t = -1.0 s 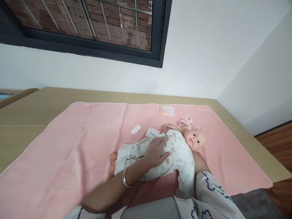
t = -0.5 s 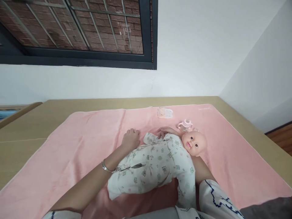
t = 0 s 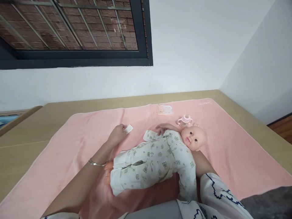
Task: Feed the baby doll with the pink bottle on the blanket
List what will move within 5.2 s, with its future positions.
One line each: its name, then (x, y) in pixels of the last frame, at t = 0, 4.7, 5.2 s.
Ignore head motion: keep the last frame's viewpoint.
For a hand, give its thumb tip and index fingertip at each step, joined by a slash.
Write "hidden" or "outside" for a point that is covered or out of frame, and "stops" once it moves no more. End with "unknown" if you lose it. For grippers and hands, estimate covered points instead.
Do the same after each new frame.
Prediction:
small white folded wipe: (129, 129) (129, 136) (129, 136)
left hand: (125, 132)/(126, 129) (172, 134)/(175, 133) (176, 137)/(180, 139)

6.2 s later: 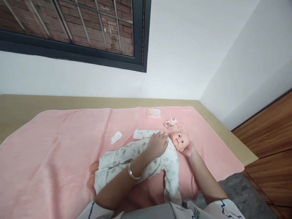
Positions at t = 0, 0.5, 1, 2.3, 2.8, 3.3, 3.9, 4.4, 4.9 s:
clear bottle cap: (180, 128) (180, 128) (180, 128) (174, 116) (173, 121) (173, 121) (174, 117) (184, 126) (185, 129)
left hand: (167, 141)/(168, 138) (160, 175)/(162, 161) (156, 188)/(159, 176) (154, 205)/(159, 194) (154, 207)/(159, 196) (154, 209)/(159, 197) (154, 208)/(158, 197) (154, 207)/(159, 196) (163, 196)/(169, 175)
right hand: (181, 135)/(174, 135) (200, 144)/(195, 142) (223, 149)/(218, 145) (172, 117)/(173, 113) (174, 125)/(173, 122) (174, 125)/(173, 121) (174, 123)/(172, 118) (182, 126)/(184, 122) (190, 127)/(189, 126)

